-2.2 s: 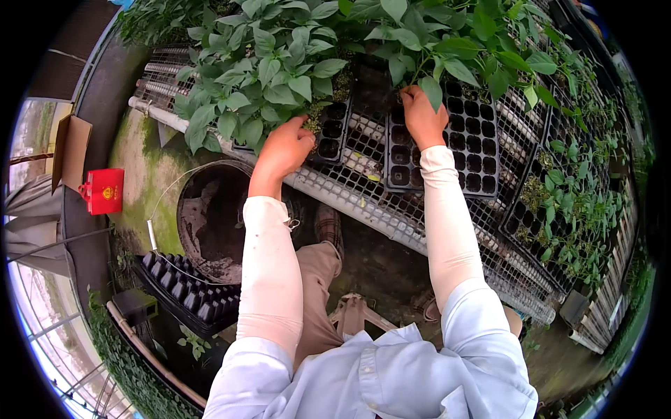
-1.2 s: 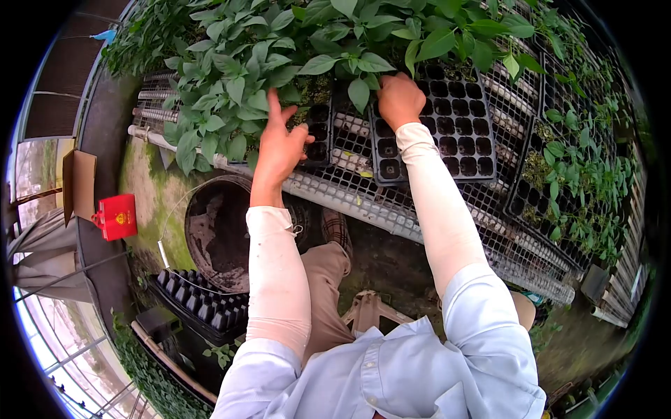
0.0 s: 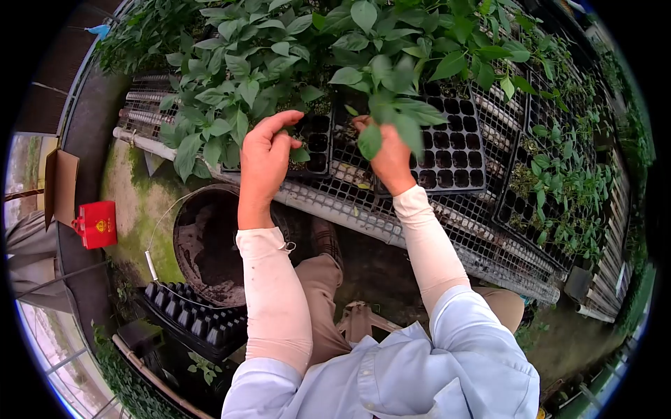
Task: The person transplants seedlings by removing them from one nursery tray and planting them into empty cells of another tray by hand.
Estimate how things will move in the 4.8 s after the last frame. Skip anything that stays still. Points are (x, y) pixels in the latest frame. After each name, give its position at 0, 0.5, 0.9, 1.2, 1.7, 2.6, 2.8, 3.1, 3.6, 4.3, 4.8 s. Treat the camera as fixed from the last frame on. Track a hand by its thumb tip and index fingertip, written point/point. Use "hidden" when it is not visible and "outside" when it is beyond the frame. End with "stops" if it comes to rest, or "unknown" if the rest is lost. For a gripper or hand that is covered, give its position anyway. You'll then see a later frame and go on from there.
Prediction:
pepper seedling: (390, 103) (412, 75) (409, 73) (403, 71) (403, 71) hidden hidden hidden hidden hidden hidden
pepper seedling: hidden hidden hidden hidden (285, 101) (462, 88) (442, 73) (435, 63) (435, 63) hidden hidden
pepper seedling: hidden hidden hidden hidden hidden hidden hidden hidden (261, 81) (322, 34) (284, 60)
left hand: (283, 134)/(296, 112) (291, 160)/(297, 157) (278, 159)/(282, 151) (244, 142)/(231, 129) (253, 129)/(245, 137) (258, 131)/(255, 141) (253, 136)/(251, 143) (247, 135)/(244, 134) (234, 129)/(235, 119) (229, 129)/(232, 119) (233, 123)/(236, 115)
right hand: (364, 128)/(363, 122) (401, 102)/(404, 98) (401, 109)/(406, 102) (319, 125)/(317, 117) (297, 126)/(289, 118) (422, 106)/(424, 103) (420, 106)/(422, 103) (380, 133)/(377, 125) (296, 114)/(285, 107) (304, 71)/(306, 80) (285, 104)/(285, 97)

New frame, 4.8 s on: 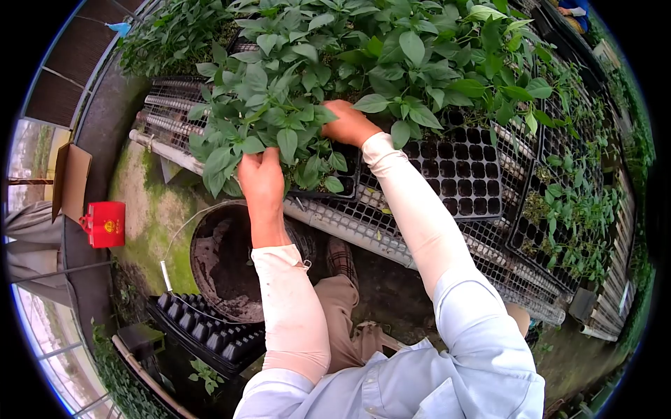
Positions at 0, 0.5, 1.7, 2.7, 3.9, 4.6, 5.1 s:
pepper seedling: (325, 84) (399, 75) (485, 87) (480, 99) (462, 97) (462, 97) hidden
pepper seedling: hidden hidden hidden hidden (257, 139) (250, 121) (267, 103)
left hand: (269, 142)/(272, 134) (287, 135)/(283, 119) (418, 171)/(419, 164) (317, 162)/(311, 149) (215, 180)/(190, 163) (194, 188)/(181, 177) (193, 178)/(180, 164)
right hand: (318, 126)/(317, 119) (343, 108)/(346, 102) (460, 117)/(466, 121) (457, 138)/(468, 130) (278, 190)/(276, 184) (263, 159)/(268, 152) (268, 154)/(273, 147)

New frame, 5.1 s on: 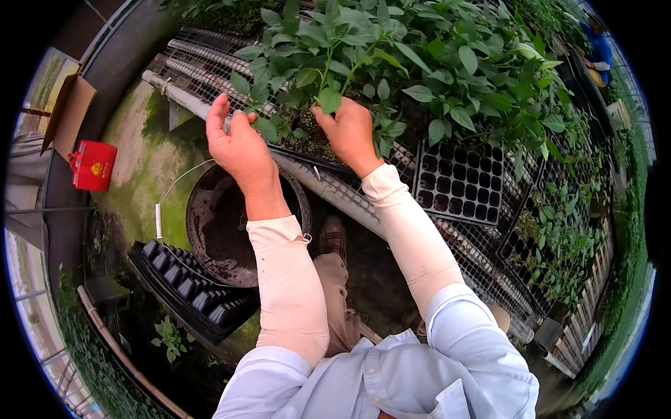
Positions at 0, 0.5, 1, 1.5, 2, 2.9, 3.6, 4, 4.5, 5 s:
pepper seedling: (335, 63) (528, 145) (475, 116) (479, 122) (470, 121) (465, 125) (465, 125) hidden hidden hidden
pepper seedling: hidden hidden hidden hidden hidden (277, 103) (496, 150) (489, 138) stops
left hand: (238, 112)/(225, 95) (302, 97)/(303, 79) (354, 94)/(357, 79) (432, 161)/(436, 153) (420, 164)/(422, 156) (224, 115)/(218, 108) (269, 100)/(268, 91) (288, 94)/(286, 85) (264, 108)/(261, 98) (281, 103)/(253, 92)
right hand: (317, 111)/(321, 107) (484, 164)/(483, 159) (448, 142)/(448, 136) (455, 150)/(457, 143) (452, 153)/(456, 149) (275, 138)/(276, 139) (477, 167)/(478, 162) (465, 155)/(469, 155) (429, 181)/(429, 174) (319, 99)/(323, 93)

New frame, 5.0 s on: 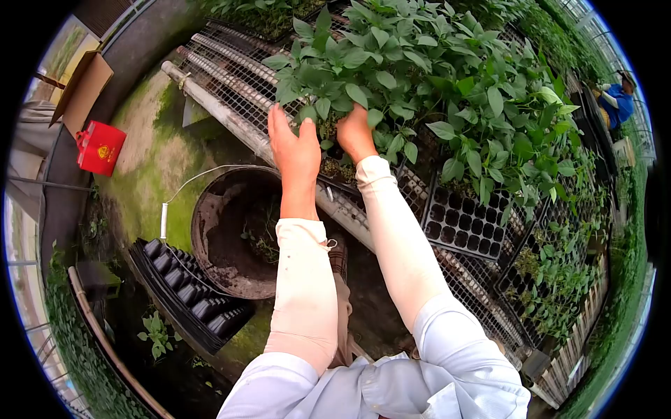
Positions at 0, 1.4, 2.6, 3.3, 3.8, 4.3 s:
pepper seedling: (356, 84) (373, 74) (562, 248) (524, 196) (528, 206) (516, 190)
thin green leaf stalk: hidden hidden (493, 233) (450, 189) stops
left hand: (308, 120)/(280, 105) (293, 113)/(284, 112) (467, 239)/(458, 236) (436, 200)/(426, 199) (440, 205)/(431, 204) (439, 204)/(431, 203)
right hand: (342, 120)/(347, 113) (354, 104)/(364, 110) (526, 219)/(517, 212) (496, 204)/(497, 199) (507, 202)/(506, 202) (498, 185)/(501, 181)

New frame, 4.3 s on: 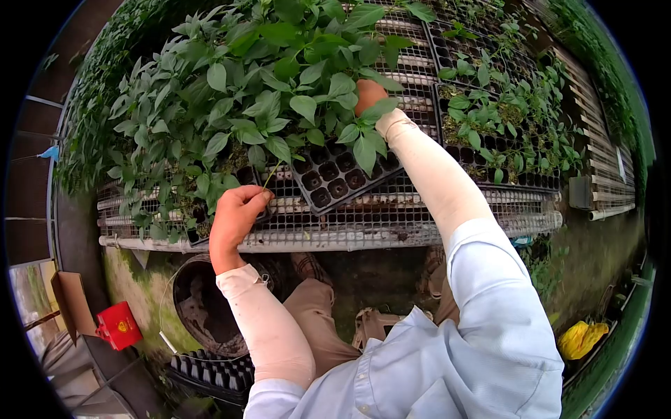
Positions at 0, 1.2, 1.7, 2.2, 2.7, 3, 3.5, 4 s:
pepper seedling: (352, 90) (331, 94) (311, 109) (311, 109) hidden hidden hidden hidden
pepper seedling: hidden hidden (168, 209) (162, 195) (152, 188) (138, 201) (144, 202) (126, 232)
thin green leaf stalk: (273, 174) (158, 214) hidden hidden hidden hidden hidden hidden
left hand: (267, 194)/(268, 195) (170, 221)/(174, 214) (200, 230)/(196, 221) (174, 223)/(159, 221) (172, 228)/(167, 219) (164, 222)/(163, 215) (163, 225)/(163, 222) (149, 235)/(147, 232)
right hand: (348, 99)/(350, 92) (343, 127)/(344, 120) (272, 229)/(265, 225) (186, 213)/(184, 211) (164, 203)/(176, 203) (145, 214)/(148, 211) (161, 201)/(165, 203) (182, 178)/(183, 174)

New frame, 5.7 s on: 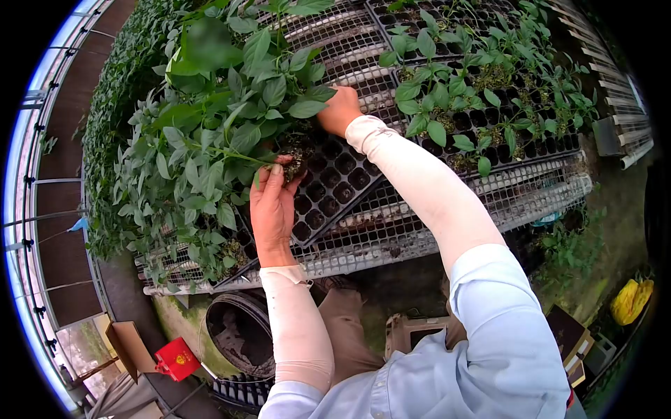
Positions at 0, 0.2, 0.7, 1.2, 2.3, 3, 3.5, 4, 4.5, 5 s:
pepper seedling: (245, 155) (246, 152) (279, 143) (278, 129) (315, 119) (209, 207) hidden hidden hidden hidden
pepper seedling: hidden hidden hidden hidden hidden (161, 265) (173, 252) (190, 250) (345, 89) (328, 95)
left hand: (276, 168)/(280, 155) (276, 167)/(280, 155) (304, 161)/(308, 144) (281, 181)/(261, 151) (253, 219)/(259, 193) (174, 280)/(171, 277) (172, 287)/(167, 283) (169, 279)/(165, 275) (169, 258)/(167, 250) (177, 242)/(178, 234)
right hand: (315, 105)/(313, 104) (320, 106)/(320, 107) (315, 168)/(311, 156) (316, 128)/(315, 121) (331, 139)/(324, 131) (179, 267)/(177, 264) (184, 251)/(184, 247) (201, 276)/(205, 273) (333, 129)/(334, 126) (333, 119)/(338, 115)

